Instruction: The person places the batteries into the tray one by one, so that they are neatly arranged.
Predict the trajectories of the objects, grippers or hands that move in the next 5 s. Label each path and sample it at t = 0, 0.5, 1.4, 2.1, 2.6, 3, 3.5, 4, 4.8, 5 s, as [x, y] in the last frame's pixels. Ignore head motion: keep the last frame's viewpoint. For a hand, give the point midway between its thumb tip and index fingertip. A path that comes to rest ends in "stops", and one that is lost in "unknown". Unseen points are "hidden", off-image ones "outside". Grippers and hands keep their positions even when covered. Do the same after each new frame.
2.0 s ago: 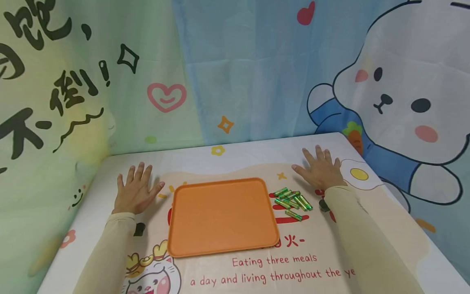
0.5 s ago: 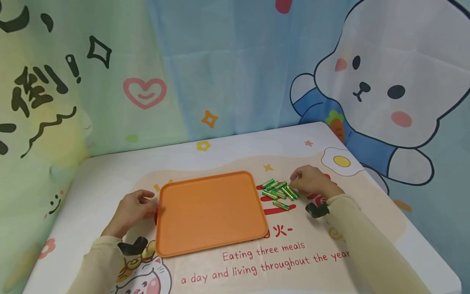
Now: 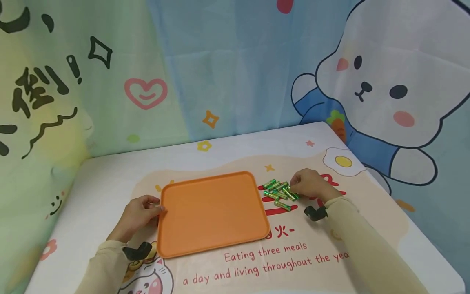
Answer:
green battery: [294, 193] [294, 194] [266, 184] [230, 194] [211, 201] [199, 204] [186, 206] [178, 208] [171, 210] [169, 211]
right hand: [293, 187] [292, 189] [269, 181] [234, 190] [217, 196] [204, 198] [193, 201] [185, 204] [178, 204] [176, 204]

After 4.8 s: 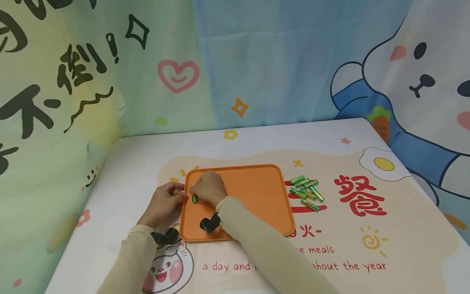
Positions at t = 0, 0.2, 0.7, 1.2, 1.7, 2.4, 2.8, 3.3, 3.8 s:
right hand: [203, 192] [200, 192] [201, 193] [205, 193] [219, 186] [293, 173] [317, 177] [320, 187] [320, 193]

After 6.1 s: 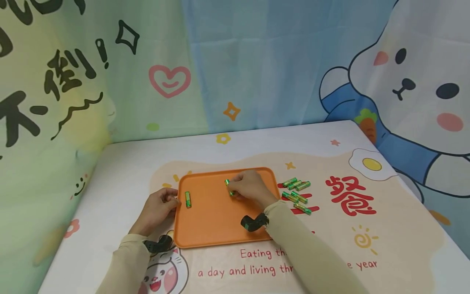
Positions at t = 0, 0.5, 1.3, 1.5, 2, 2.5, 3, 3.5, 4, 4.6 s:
green battery: [229, 188] [213, 191] [201, 195] [199, 195] [196, 196] [192, 199] stops
right hand: [236, 188] [220, 190] [208, 195] [207, 196] [203, 197] [204, 196] [213, 192] [267, 184] [302, 184] [306, 205]

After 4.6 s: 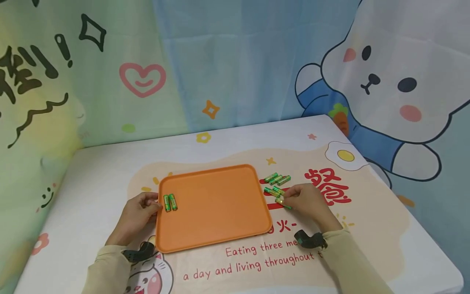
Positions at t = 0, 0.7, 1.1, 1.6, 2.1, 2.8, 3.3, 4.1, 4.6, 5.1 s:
green battery: [284, 203] [277, 203] [268, 198] [249, 191] [229, 189] [207, 189] [193, 190] [183, 196] [180, 198] [179, 198]
right hand: [287, 199] [283, 206] [273, 199] [253, 190] [233, 187] [212, 187] [199, 190] [189, 195] [188, 199] [186, 199]

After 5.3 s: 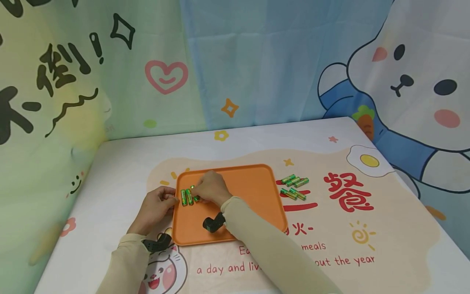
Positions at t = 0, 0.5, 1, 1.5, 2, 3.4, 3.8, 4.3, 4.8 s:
green battery: [297, 194] [297, 194] [297, 194] [297, 194] hidden [296, 195] [296, 193] [282, 184] [250, 182]
right hand: [201, 194] [201, 193] [206, 193] [236, 187] [290, 182] [301, 195] [301, 198] [285, 186] [255, 184]

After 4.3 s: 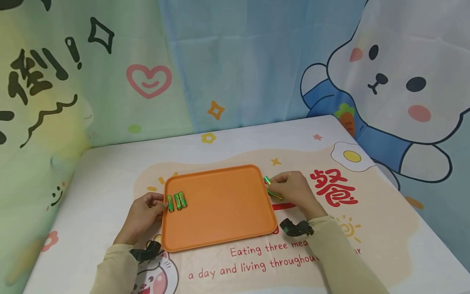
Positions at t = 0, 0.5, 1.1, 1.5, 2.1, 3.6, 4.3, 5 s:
green battery: [269, 183] [238, 183] [207, 191] [196, 194] [190, 196] stops
right hand: [273, 185] [243, 184] [214, 193] [206, 198] [198, 199] [195, 196] [236, 184] [283, 190]

